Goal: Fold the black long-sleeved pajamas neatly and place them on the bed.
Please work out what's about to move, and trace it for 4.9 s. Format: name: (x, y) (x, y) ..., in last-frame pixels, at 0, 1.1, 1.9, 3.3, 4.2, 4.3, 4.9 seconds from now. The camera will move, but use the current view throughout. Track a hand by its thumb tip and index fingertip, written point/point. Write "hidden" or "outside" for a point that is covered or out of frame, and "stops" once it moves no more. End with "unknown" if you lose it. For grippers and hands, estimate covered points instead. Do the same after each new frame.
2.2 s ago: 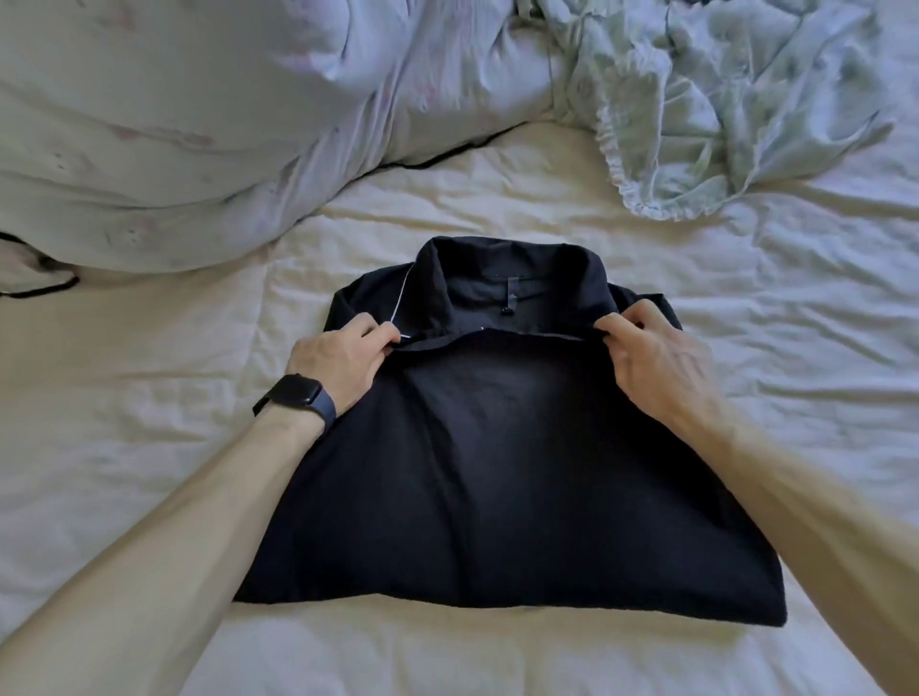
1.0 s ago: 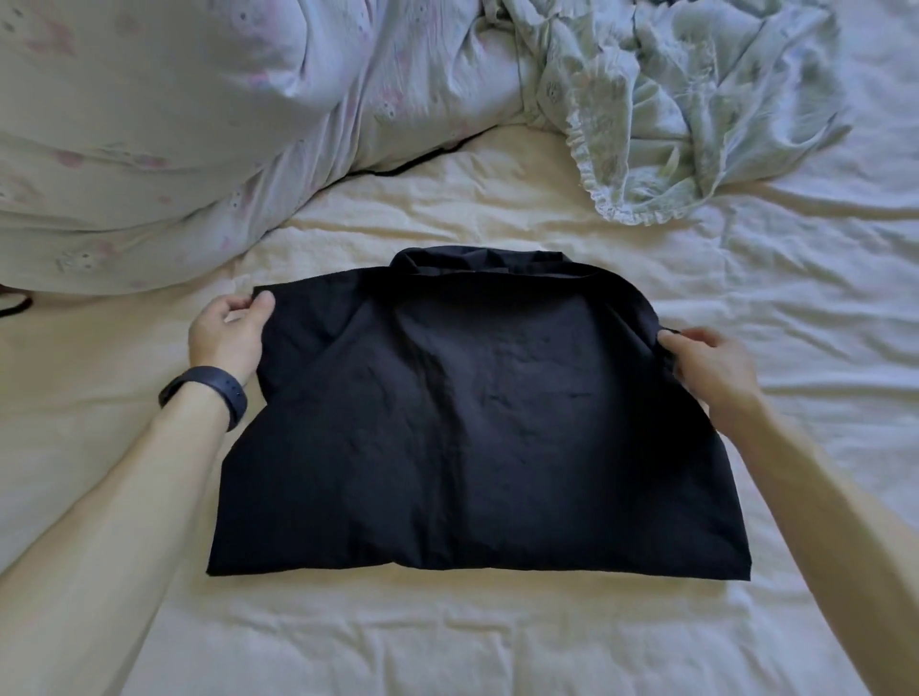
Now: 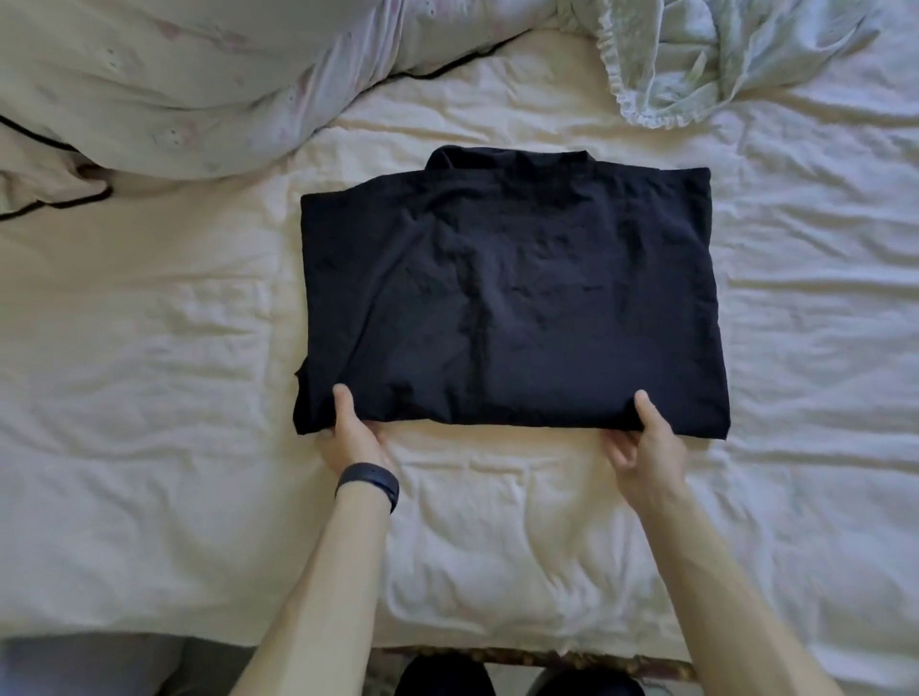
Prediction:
black pajama top: (513, 294) (513, 486) (513, 477) (527, 464) (506, 460) (503, 454) (527, 462)
left hand: (345, 388)/(349, 400) (351, 488)/(307, 458) (452, 331)/(439, 344) (375, 322)/(359, 308) (419, 478)/(411, 429) (411, 473)/(403, 426) (641, 552)/(633, 498)
right hand: (632, 392)/(633, 401) (695, 523)/(759, 512) (578, 320)/(583, 336) (676, 343)/(687, 335) (536, 452)/(550, 403) (608, 429)/(629, 386) (754, 408)/(774, 380)

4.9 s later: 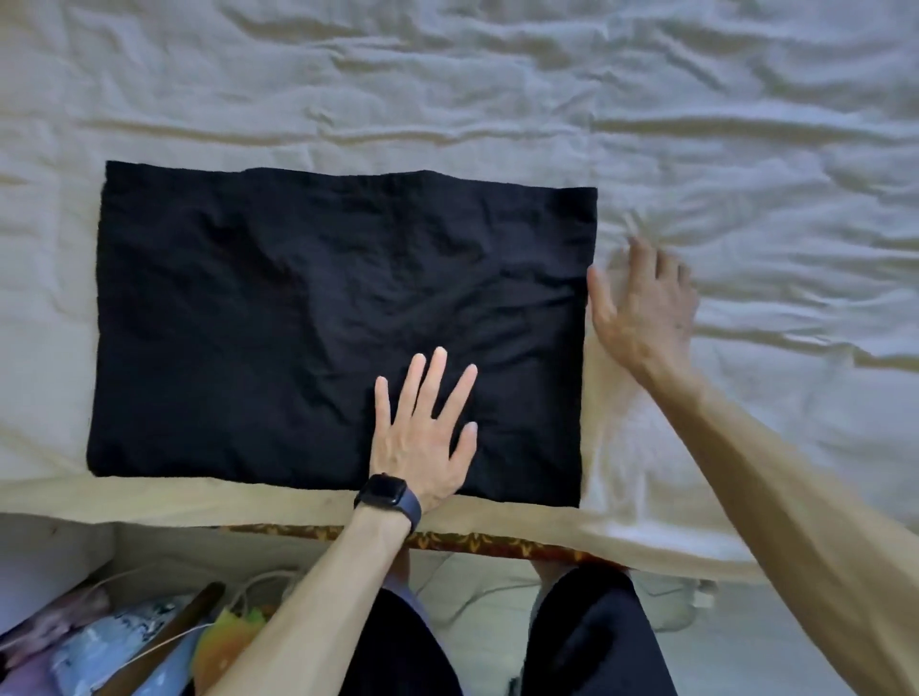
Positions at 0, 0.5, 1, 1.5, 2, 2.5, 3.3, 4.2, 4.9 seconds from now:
black pajama top: (345, 327) (368, 326) (365, 328) (352, 329) (316, 326) (267, 330) (159, 349) (187, 327) (191, 319)
left hand: (468, 425)/(466, 370) (591, 486)/(582, 403) (538, 434)/(546, 415) (466, 442)/(475, 405) (396, 433)/(386, 395) (320, 441)/(326, 407) (97, 478)/(106, 435) (98, 260)/(102, 269) (79, 253)/(75, 265)
right hand: (600, 268)/(634, 240) (625, 235)/(635, 233) (659, 383)/(665, 370) (554, 300)/(550, 318) (522, 276)/(530, 285) (458, 254)/(471, 250) (119, 257)/(123, 266) (248, 371)/(284, 342) (264, 405)/(339, 372)

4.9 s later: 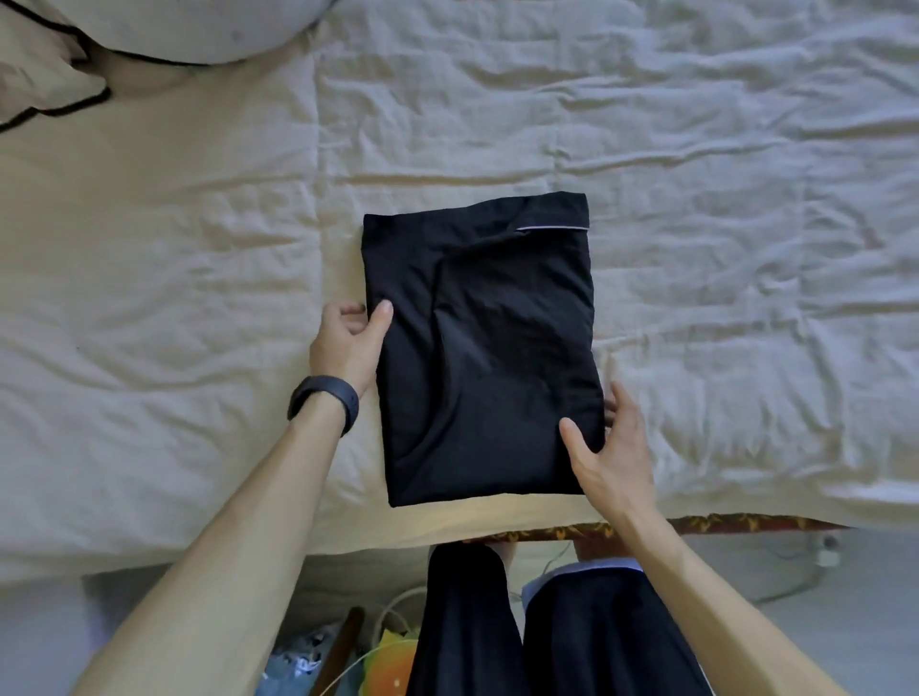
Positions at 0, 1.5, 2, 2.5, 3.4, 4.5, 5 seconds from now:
black pajama top: (484, 349) (495, 391) (495, 388) (495, 393) (517, 517) (507, 438) (501, 423)
left hand: (388, 301)/(367, 312) (411, 502)/(400, 507) (517, 453)/(519, 397) (426, 478)/(372, 443) (416, 621)/(392, 603) (390, 389)/(395, 408) (402, 364)/(389, 385)
right hand: (564, 418)/(613, 381) (587, 537)/(608, 475) (561, 423)/(588, 370) (589, 472)/(613, 452) (621, 630)/(617, 621) (610, 365)/(608, 374) (587, 344)/(602, 363)

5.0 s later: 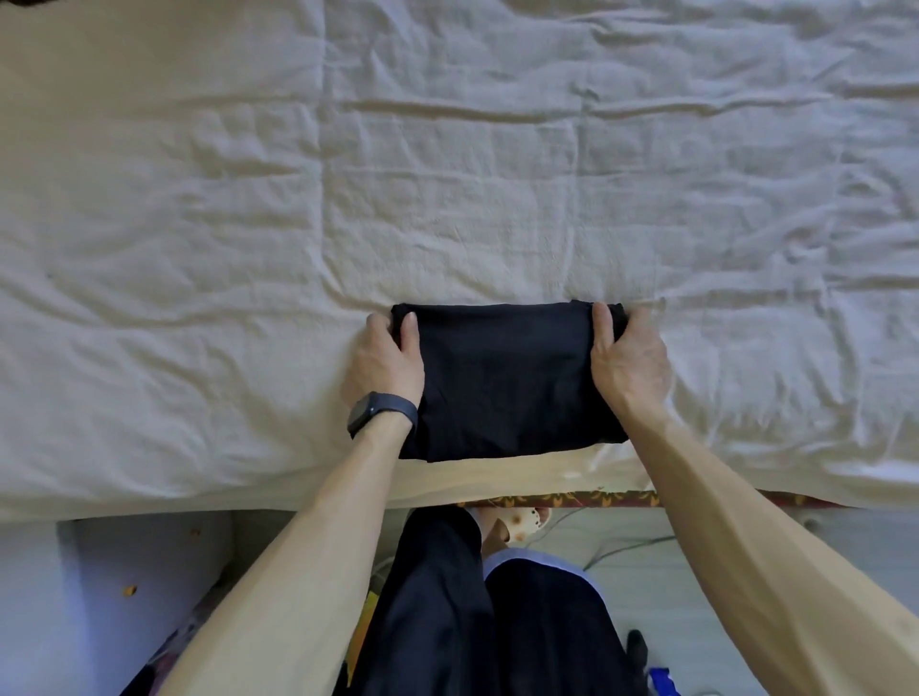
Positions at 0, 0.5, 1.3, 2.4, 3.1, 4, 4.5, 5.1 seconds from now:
black pajama top: (508, 380) (512, 380) (706, 409) hidden hidden hidden outside outside
left hand: (406, 312)/(391, 335) (428, 354)/(409, 363) (530, 337)/(532, 300) unknown
right hand: (605, 302)/(617, 325) (591, 334)/(602, 333) outside unknown

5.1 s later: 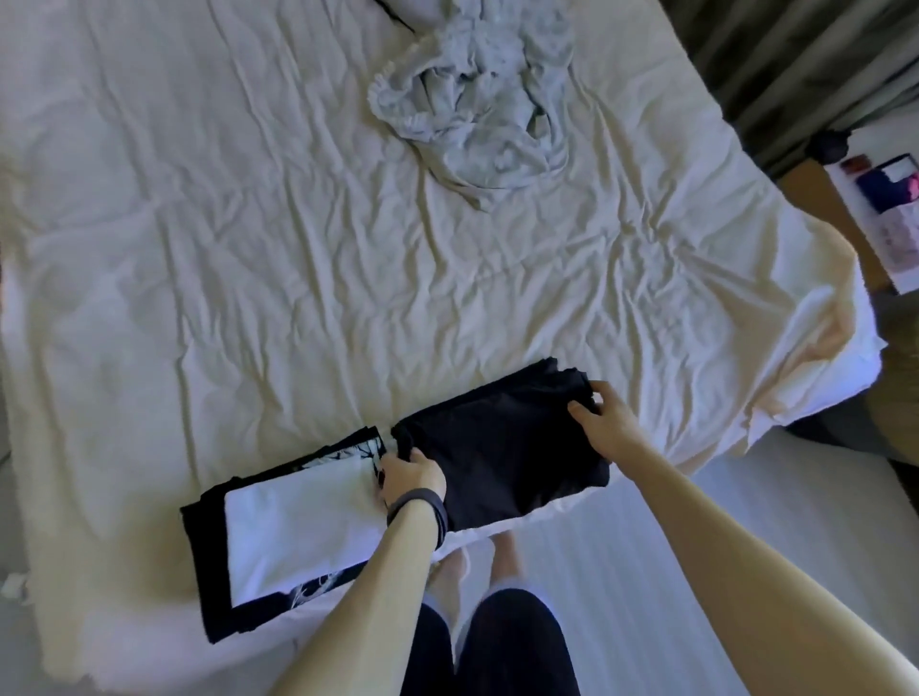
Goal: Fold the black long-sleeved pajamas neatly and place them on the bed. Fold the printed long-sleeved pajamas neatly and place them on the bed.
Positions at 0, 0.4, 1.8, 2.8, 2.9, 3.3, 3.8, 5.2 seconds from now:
black pajama top: (503, 442) (501, 441) (497, 442) hidden hidden hidden hidden (478, 424)
left hand: (407, 449)/(392, 454) (419, 442)/(395, 440) (493, 454)/(472, 404) unknown
right hand: (572, 401)/(582, 385) (559, 388)/(567, 379) (518, 417)/(521, 381) outside unknown

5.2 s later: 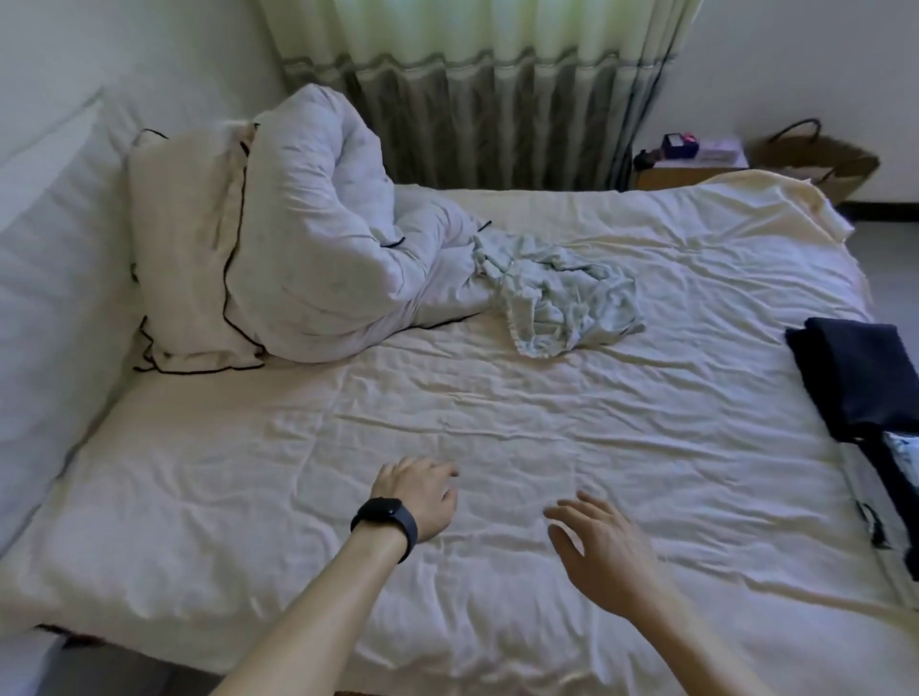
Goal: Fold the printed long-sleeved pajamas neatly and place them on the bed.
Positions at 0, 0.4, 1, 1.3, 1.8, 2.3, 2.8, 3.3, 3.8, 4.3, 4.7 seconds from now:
pale green printed pajama top: (557, 294) (557, 294) (554, 304) (564, 306) (524, 320) (444, 418) (369, 309) (391, 339) (388, 420) (332, 443) (344, 385)
left hand: (455, 483)/(458, 465) (481, 445)/(487, 434) (543, 374)/(551, 359) (547, 364)/(550, 364) (549, 332)/(560, 322) (315, 194)/(337, 124) outside (225, 173)/(236, 205) (267, 320)/(290, 338) (244, 350)/(252, 323) (191, 238)/(202, 263)
right hand: (550, 519)/(542, 506) (536, 469)/(543, 452) (539, 455)/(557, 433) (540, 457)/(557, 437) (488, 368)/(527, 350) (397, 229)/(375, 225) (335, 128)/(338, 116) (284, 177)/(304, 147) (451, 248)/(463, 285) (373, 392)/(392, 388) (382, 302)/(390, 325)

